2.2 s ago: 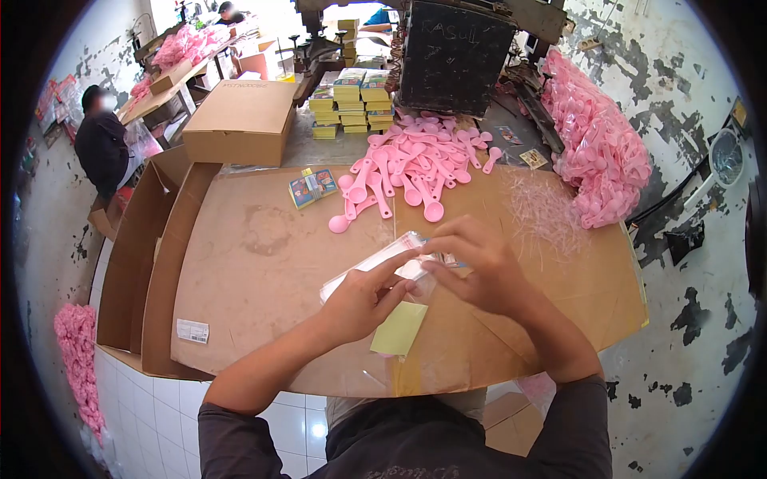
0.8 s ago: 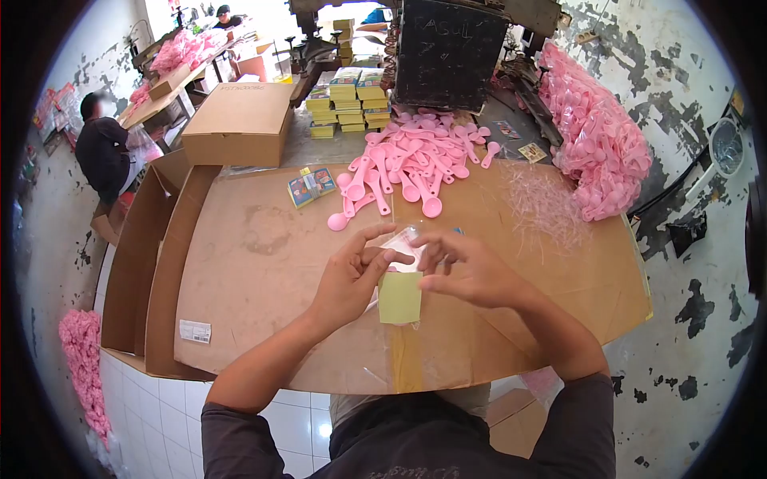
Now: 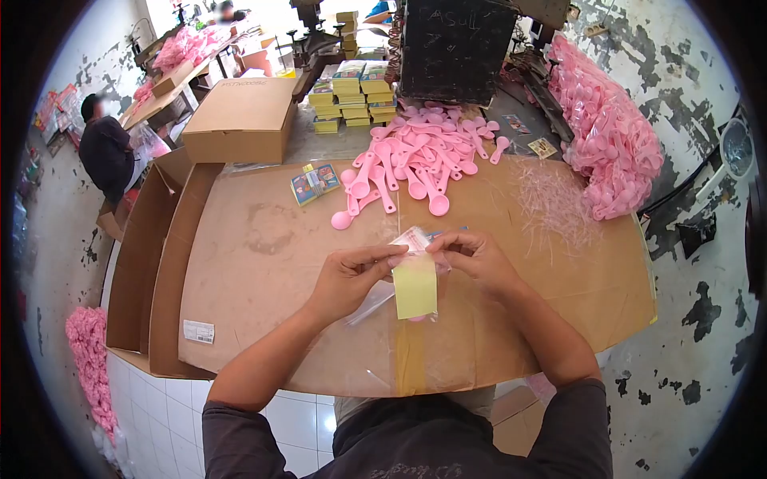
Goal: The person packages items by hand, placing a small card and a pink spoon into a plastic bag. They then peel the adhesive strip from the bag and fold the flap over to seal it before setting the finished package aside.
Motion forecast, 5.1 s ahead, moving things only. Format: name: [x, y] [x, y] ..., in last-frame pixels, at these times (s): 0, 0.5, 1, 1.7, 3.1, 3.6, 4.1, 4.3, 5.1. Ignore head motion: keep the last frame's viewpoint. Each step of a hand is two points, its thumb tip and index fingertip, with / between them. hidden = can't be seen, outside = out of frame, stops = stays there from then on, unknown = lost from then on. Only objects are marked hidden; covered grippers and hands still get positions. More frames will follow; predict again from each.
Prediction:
clear bag packed with card and pink spoon: [415, 286] [415, 287] [414, 287] [394, 280] hidden hidden hidden hidden hidden
clear plastic bag: hidden hidden hidden hidden [381, 243] [388, 259] [380, 294] [377, 294] [373, 306]
blue picture card with yellow back: hidden hidden hidden hidden [452, 241] [456, 239] [439, 238] [434, 256] [434, 265]
left hand: [393, 262]/[404, 250] [389, 258]/[404, 256] [393, 263]/[405, 252] [380, 276]/[386, 251] [372, 242]/[370, 231] [380, 252]/[382, 242] [392, 263]/[388, 244] [394, 269]/[394, 246] [398, 278]/[399, 271]
right hand: [436, 256]/[428, 249] [438, 253]/[428, 254] [433, 258]/[426, 254] [431, 267]/[420, 240] [454, 245]/[461, 226] [463, 236]/[470, 221] [446, 247]/[450, 225] [440, 262]/[439, 237] [439, 275]/[434, 248]

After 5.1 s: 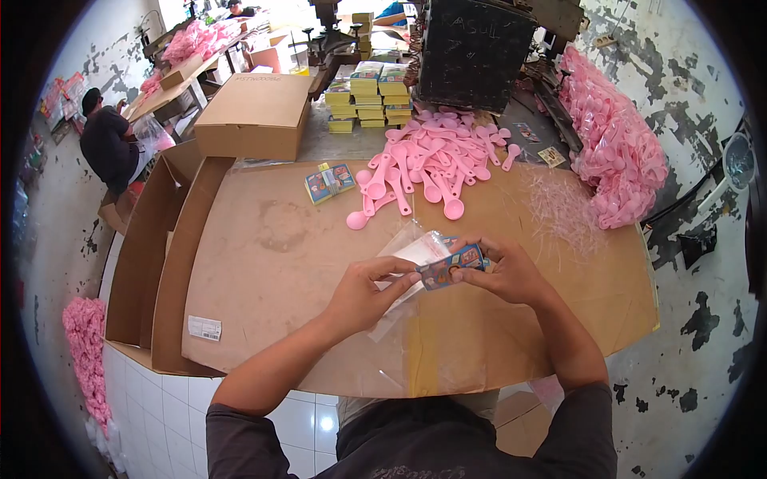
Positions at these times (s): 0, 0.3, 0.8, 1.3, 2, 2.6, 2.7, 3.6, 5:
clear plastic bag: [391, 307] [396, 294] [406, 268] [396, 284] [402, 284] [401, 287] [402, 289] [410, 275] [412, 323]
blue picture card with yellow back: [452, 267] [432, 268] [414, 257] [397, 281] [402, 284] [400, 288] [401, 291] [412, 279] [411, 329]
pink plastic spoon: [451, 201] [451, 201] [451, 201] [450, 198] [433, 217] [429, 222] [423, 231] [421, 280] hidden
left hand: [417, 279]/[417, 272] [412, 279]/[412, 269] [408, 270]/[407, 244] [402, 262]/[404, 244] [408, 270]/[411, 251] [407, 272]/[410, 250] [408, 272]/[410, 250] [409, 297]/[417, 244] [411, 294]/[418, 251]
right hand: [457, 277]/[452, 251] [439, 275]/[434, 246] [433, 250]/[429, 242] [450, 198]/[449, 182] [438, 218]/[437, 171] [434, 217]/[438, 173] [431, 223]/[434, 179] [430, 260]/[435, 254] [425, 274]/[430, 262]

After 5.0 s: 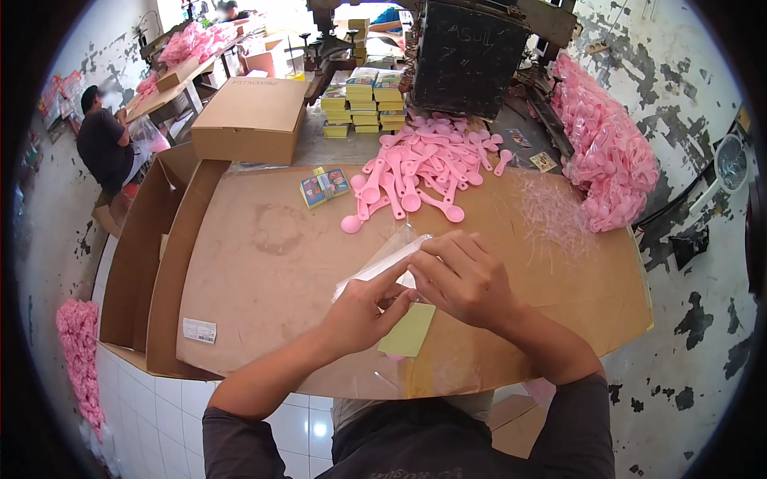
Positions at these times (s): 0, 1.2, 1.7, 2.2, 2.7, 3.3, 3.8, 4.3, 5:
clear plastic bag: [407, 323] [416, 295] [421, 299] [422, 301] [415, 285] hidden hidden hidden hidden
blue picture card with yellow back: [406, 329] [416, 295] [421, 300] [422, 301] [415, 285] hidden hidden hidden hidden
clear plastic bag: hidden hidden hidden hidden hidden [391, 277] [394, 277] [380, 289] [408, 291]
blue picture card with yellow back: [467, 246] [467, 246] [467, 246] [467, 246] [467, 246] [463, 251] [465, 239] [440, 257] [428, 280]
left hand: [406, 295]/[413, 253] [400, 270]/[407, 251] [400, 279]/[411, 267] [403, 279]/[414, 268] [404, 278]/[409, 265] [327, 215]/[328, 201] [387, 256]/[383, 249] [382, 256]/[378, 231] [410, 291]/[410, 258]
right hand: [420, 275]/[424, 263] [430, 279]/[420, 262] [440, 271]/[431, 267] [442, 274]/[432, 268] [436, 284]/[424, 260] [471, 263]/[470, 236] [471, 243]/[466, 232] [447, 260]/[442, 246] [436, 274]/[430, 258]

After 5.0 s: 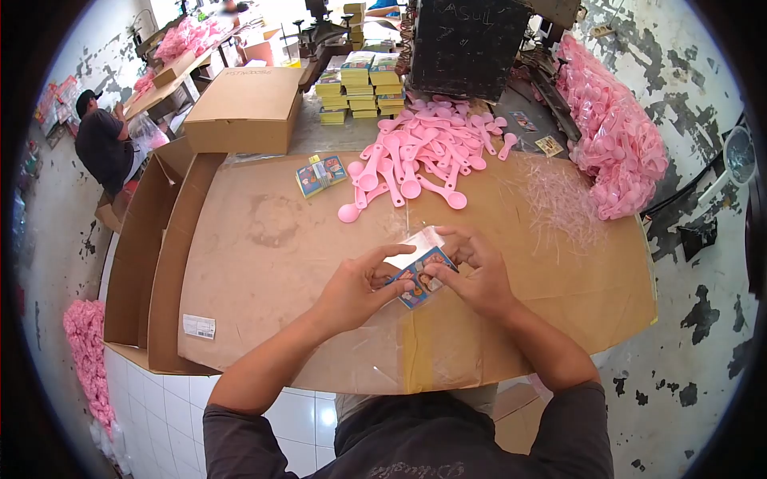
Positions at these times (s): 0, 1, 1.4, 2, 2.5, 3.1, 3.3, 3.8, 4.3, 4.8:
clear plastic bag: [405, 285] [393, 283] [395, 287] [412, 275] [406, 275] [396, 309] [397, 312] [398, 297] [406, 288] [414, 279]
blue picture card with yellow back: [423, 277] [390, 283] [399, 283] [421, 284] [410, 298] [396, 315] [396, 317] [397, 301] [406, 290] [414, 281]
pink plastic spoon: [447, 195] [426, 222] [393, 287] [419, 275] [403, 306] [384, 342] [380, 341] [384, 321] [401, 316] [411, 308]
left hand: [408, 285]/[408, 249] [397, 266]/[404, 253] [396, 262]/[407, 254] [392, 275]/[400, 231] [403, 271]/[408, 249] [396, 276]/[401, 236] [395, 280]/[397, 240] [390, 271]/[396, 239] [391, 253]/[396, 231] [395, 259]/[403, 244]
right hand: [435, 266]/[429, 249] [426, 218]/[433, 169] [424, 245]/[417, 219] [428, 251]/[428, 239] [415, 259]/[415, 245] [420, 241]/[415, 232] [409, 263]/[406, 241] [547, 217]/[546, 226] [476, 251]/[471, 229] [431, 257]/[422, 246]

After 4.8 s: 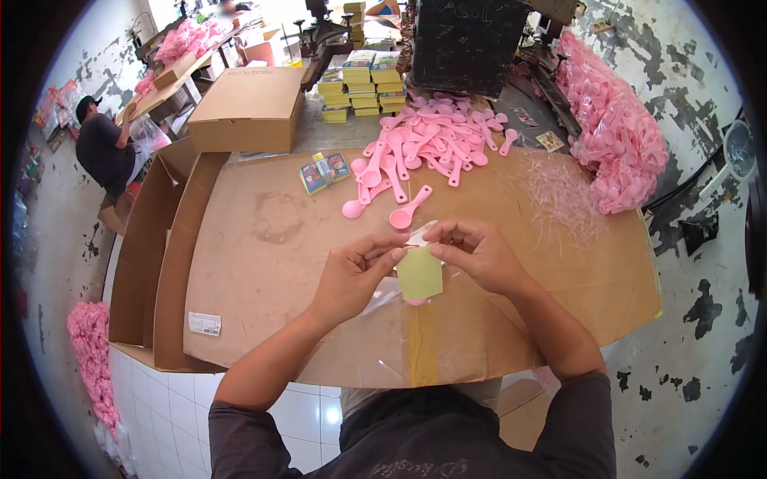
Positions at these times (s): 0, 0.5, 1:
left hand: [399, 252]/[407, 237] [396, 267]/[408, 254] [400, 261]/[410, 252]

